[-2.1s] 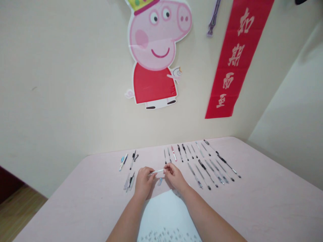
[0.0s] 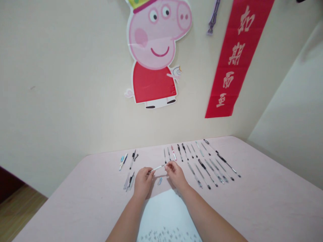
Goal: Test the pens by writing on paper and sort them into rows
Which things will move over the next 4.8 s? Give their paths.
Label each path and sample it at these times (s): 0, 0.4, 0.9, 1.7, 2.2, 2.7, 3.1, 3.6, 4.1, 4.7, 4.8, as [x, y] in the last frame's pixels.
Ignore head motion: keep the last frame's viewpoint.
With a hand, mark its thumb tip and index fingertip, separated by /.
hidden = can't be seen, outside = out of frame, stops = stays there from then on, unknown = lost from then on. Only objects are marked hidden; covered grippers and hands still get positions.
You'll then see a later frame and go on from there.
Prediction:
white gel pen: [158, 168] [159, 168] [169, 172] [192, 182] [192, 185] stops
right hand: [165, 167]/[166, 169] [163, 174]/[158, 164] [173, 168]/[171, 165] [185, 191]/[183, 191] [186, 193]/[185, 194] stops

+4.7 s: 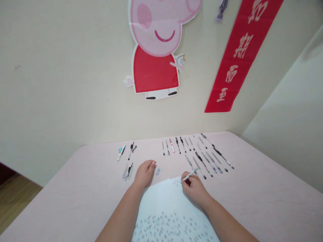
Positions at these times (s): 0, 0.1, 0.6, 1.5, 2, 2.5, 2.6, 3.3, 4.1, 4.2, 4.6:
white gel pen: [190, 175] [190, 175] [190, 175] [190, 175] [192, 173] [192, 175] [193, 177] [182, 185] [176, 182] [176, 182] [174, 181]
translucent light blue pen cap: [158, 171] [158, 171] [158, 171] [158, 171] [158, 171] [158, 170] [158, 169] [157, 163] [163, 169] stops
left hand: [154, 162]/[157, 164] [154, 163]/[157, 164] [154, 163]/[157, 164] [154, 163]/[157, 164] [156, 166]/[157, 165] [159, 172]/[161, 169] [159, 172]/[161, 169] [160, 162]/[157, 160] [165, 165]/[162, 168] [165, 166]/[162, 169] [164, 168]/[161, 168]
right hand: [184, 183]/[183, 184] [184, 182]/[183, 184] [185, 184]/[183, 185] [186, 184]/[184, 185] [185, 182]/[184, 182] [183, 178]/[181, 180] [183, 178]/[180, 179] [179, 187]/[173, 182] [178, 190]/[169, 180] stops

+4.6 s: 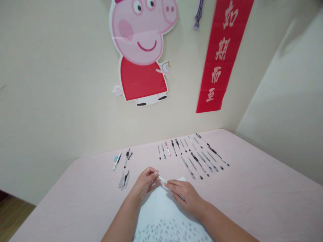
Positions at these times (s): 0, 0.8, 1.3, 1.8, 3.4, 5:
white gel pen: [169, 185] [168, 180] [167, 179] [181, 168] stops
translucent light blue pen cap: [157, 175] [155, 172] [157, 172] [177, 160] stops
clear pen barrel with refill and black cap: [124, 179] [124, 179] [124, 179] [124, 179] hidden [141, 175]
left hand: [159, 173]/[157, 173] [155, 169]/[154, 168] [156, 168]/[155, 168] [156, 168]/[155, 164] [135, 169]/[136, 165] [139, 173]/[141, 172]
right hand: [173, 193]/[163, 186] [174, 188]/[166, 180] [175, 184]/[176, 188] [185, 173]/[187, 178] [173, 193]/[175, 197] [173, 193]/[176, 197]

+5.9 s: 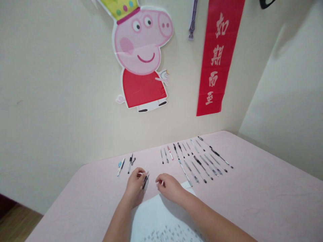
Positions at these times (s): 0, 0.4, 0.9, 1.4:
clear pen barrel with refill and black cap: [151, 179] [154, 178] [157, 179] [157, 176]
right hand: [160, 185]/[156, 184] [159, 180]/[158, 178] [161, 181]/[158, 178] [165, 170]/[164, 170]

